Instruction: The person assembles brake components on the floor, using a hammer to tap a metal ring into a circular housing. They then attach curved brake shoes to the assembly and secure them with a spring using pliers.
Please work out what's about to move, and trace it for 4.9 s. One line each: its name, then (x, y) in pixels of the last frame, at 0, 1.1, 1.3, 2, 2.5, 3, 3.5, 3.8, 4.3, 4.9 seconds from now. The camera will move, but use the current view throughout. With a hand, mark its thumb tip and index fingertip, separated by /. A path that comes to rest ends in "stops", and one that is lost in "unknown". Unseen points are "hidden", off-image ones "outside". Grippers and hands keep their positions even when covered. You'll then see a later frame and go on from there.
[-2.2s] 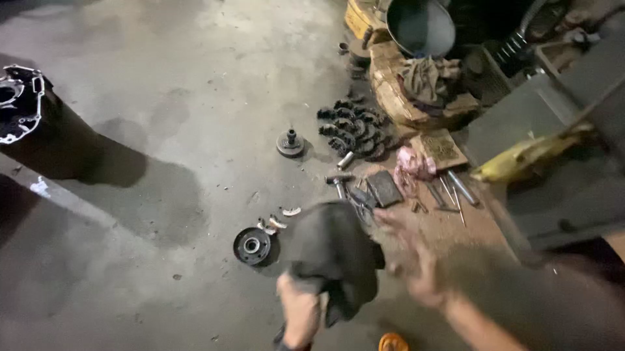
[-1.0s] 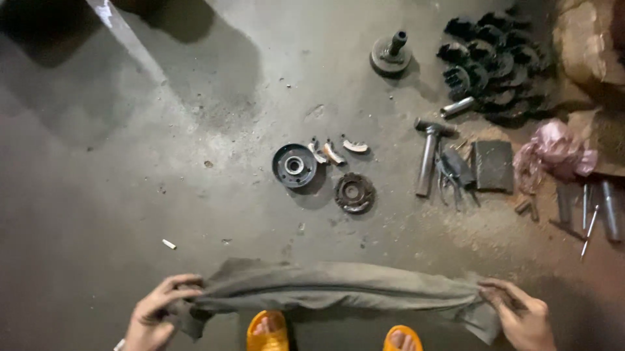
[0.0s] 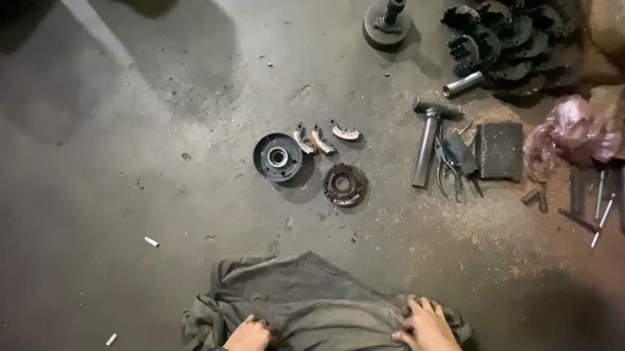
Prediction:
grey cloth rag: (322, 307) (312, 322) (318, 326) (354, 325) (312, 341) stops
dark round shoe carrier plate: (344, 184) (355, 189) (344, 200) (327, 217) (327, 217) (327, 217) (323, 220) (325, 226) (333, 233) (331, 233)
dark-handled pick tool: (461, 155) (461, 155) (461, 155) (461, 155) (475, 154) (397, 211) (362, 240) (363, 251) (368, 242) (354, 236)
left hand: (271, 343)/(263, 339) (304, 317)/(300, 306) (307, 341)/(301, 331) (367, 305)/(374, 285) (311, 247)/(309, 225) (302, 229)/(293, 206) (325, 250)/(317, 199) (335, 249)/(310, 201) (336, 256)/(321, 210) (336, 258)/(322, 211)
right hand: (395, 340)/(398, 327) (343, 210)/(358, 170) (331, 224)/(345, 184) (414, 185)/(420, 173) (457, 159)/(477, 139) (391, 214)/(391, 190) (358, 233)/(353, 219) (357, 250)/(351, 237) (360, 237)/(359, 227) (349, 235)/(344, 221)

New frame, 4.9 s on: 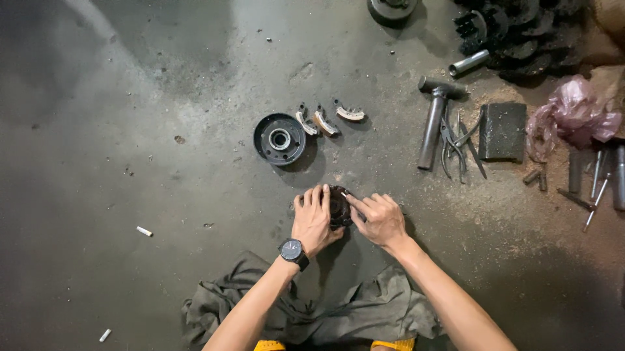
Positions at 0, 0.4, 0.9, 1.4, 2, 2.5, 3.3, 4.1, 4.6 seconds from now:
dark round shoe carrier plate: (333, 207) (333, 207) (337, 207) (346, 215) (347, 212) (338, 215) stops
dark-handled pick tool: (361, 212) (361, 211) (361, 205) (386, 202) (367, 203) hidden hidden (374, 218) (371, 213)
left hand: (340, 232)/(324, 185) (340, 232)/(325, 185) (347, 230)/(324, 187) (341, 202)/(339, 196) (342, 197)/(340, 191) (330, 208)/(336, 197) (326, 174)/(330, 166) (346, 238)/(330, 191) (347, 236)/(330, 192)
right hand: (354, 209)/(348, 196) (354, 209)/(349, 196) (355, 210)/(349, 193) (374, 216)/(355, 201) (359, 200)/(357, 200) (379, 198)/(382, 196) (383, 198)/(383, 197) (362, 218)/(360, 206) (360, 214)/(358, 202)

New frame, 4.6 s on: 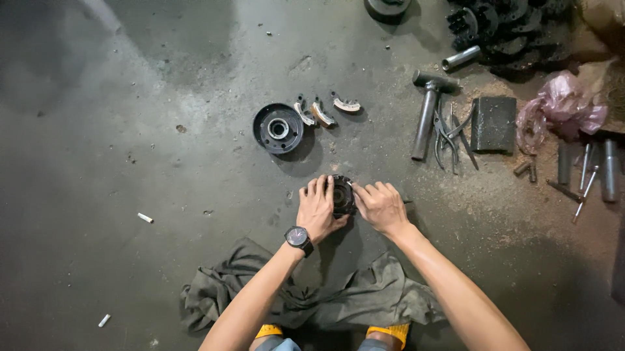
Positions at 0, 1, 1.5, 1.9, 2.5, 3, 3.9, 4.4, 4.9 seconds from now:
dark-handled pick tool: (368, 196) (389, 179) (367, 196) (373, 180) (374, 179) (374, 178) (367, 193) (370, 192) (377, 184)
left hand: (345, 219)/(329, 176) (345, 191)/(342, 183) (342, 190)/(340, 180) (335, 200)/(343, 191) (321, 171)/(325, 162) (341, 217)/(326, 170) (340, 218)/(319, 176) (331, 187)/(330, 179) (334, 190)/(332, 183)
right hand: (357, 197)/(355, 185) (373, 203)/(362, 193) (360, 193)/(358, 194) (376, 184)/(376, 185) (378, 185)/(376, 184) (372, 183)/(373, 180) (346, 194)/(345, 184) (353, 197)/(344, 186) (362, 204)/(348, 189)

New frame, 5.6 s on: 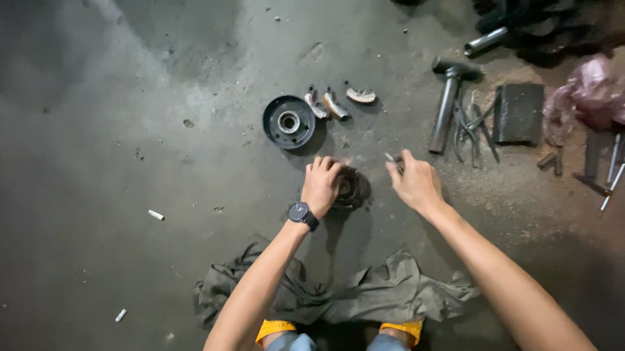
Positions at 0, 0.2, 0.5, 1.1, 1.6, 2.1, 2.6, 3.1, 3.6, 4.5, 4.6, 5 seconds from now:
dark round shoe carrier plate: (348, 188) (338, 192) (341, 191) (341, 191) (341, 191) (341, 191) (340, 188) (344, 184) (339, 186) (331, 192) (332, 194) (330, 198)
dark-handled pick tool: (399, 166) (414, 170) (437, 178) stops
metal-handled hammer: (447, 103) (447, 103) (447, 103) (447, 103) (447, 103) (447, 103) (437, 103) (465, 116) (392, 201) (363, 212) (349, 208) (348, 209)
thin three-tab metal ring: hidden hidden hidden (340, 187) (339, 188) (346, 157) (345, 143) stops
left hand: (337, 180)/(344, 167) (335, 185)/(343, 175) (335, 175)/(340, 165) (315, 201)/(311, 190) (322, 199)/(315, 192) (326, 162)/(322, 162) (322, 187)/(316, 177) (352, 210)/(332, 166) (349, 208)/(324, 167) (340, 215)/(319, 172) (342, 219)/(323, 174) (340, 214)/(327, 180)
right hand: (388, 168)/(398, 165) (402, 178)/(415, 163) (387, 193)/(394, 180) (361, 214)/(358, 208) (357, 207)/(355, 205) (363, 170)/(364, 172) (425, 125)/(452, 116) (446, 128)/(440, 136) (386, 206)/(383, 203) (355, 222)/(353, 208) (352, 220)/(353, 200) (353, 218)/(354, 196)

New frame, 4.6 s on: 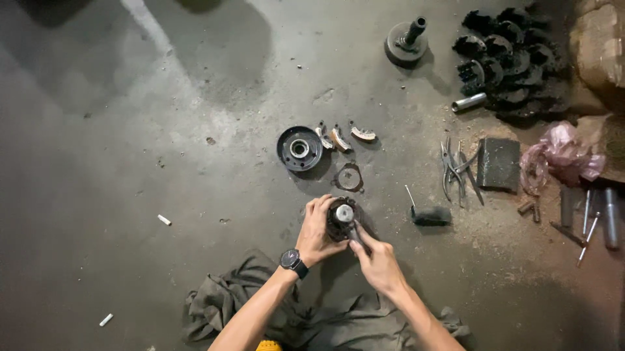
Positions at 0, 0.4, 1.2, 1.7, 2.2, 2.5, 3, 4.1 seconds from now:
dark round shoe carrier plate: (339, 218) (336, 223) (347, 220) (351, 212) (355, 218) (355, 223) (356, 225) (345, 228)
metal-handled hammer: (354, 233) (353, 234) (443, 166) (452, 172) stops
left hand: (347, 243)/(333, 198) (344, 239)/(336, 205) (336, 223)/(332, 198) (341, 212)/(341, 201) (346, 222)/(342, 214) (347, 222)/(343, 213) (351, 226)/(342, 219) (333, 221)/(328, 203)
right hand: (356, 244)/(358, 226) (357, 243)/(359, 223) (426, 170)/(434, 161) (355, 224)/(364, 205) (367, 225)/(371, 213) (371, 227)/(375, 215) (368, 226)/(370, 214) (368, 242)/(361, 227)

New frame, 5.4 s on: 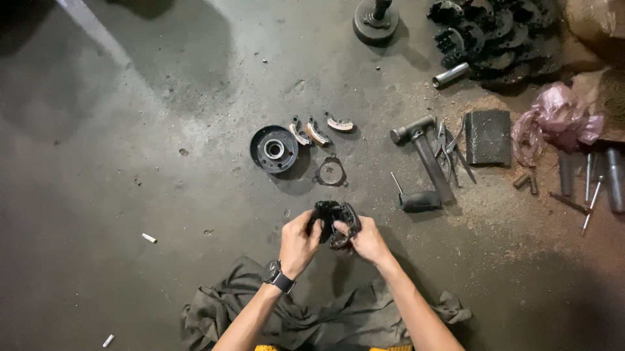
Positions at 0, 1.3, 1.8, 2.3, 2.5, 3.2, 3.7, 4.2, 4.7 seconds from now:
dark round shoe carrier plate: (326, 221) (325, 216) (299, 219) (299, 219) (299, 219) (299, 219) (299, 219) hidden hidden
dark curved brake shoe: hidden hidden (341, 209) (335, 213) (329, 214) (319, 205) (262, 199) stops
spring-linked pair of dark brake shoes: (347, 225) (345, 218) (363, 208) (356, 219) (355, 219) (354, 217) (355, 203) (334, 214) (332, 222)
left hand: (317, 221)/(315, 212) (321, 210)/(316, 210) (338, 221)/(329, 197) (330, 218)/(332, 206) (324, 213)/(335, 208) (318, 209)/(316, 202) (337, 216)/(340, 213) (321, 210)/(326, 204) (325, 219)/(329, 214)
right hand: (338, 222)/(339, 224) (348, 214)/(344, 199) (358, 199)/(365, 198) (354, 204)/(354, 203) (352, 208)/(350, 204) (348, 221)/(348, 207) (356, 196)/(363, 184) (354, 201)/(347, 195) (343, 208)/(342, 212)

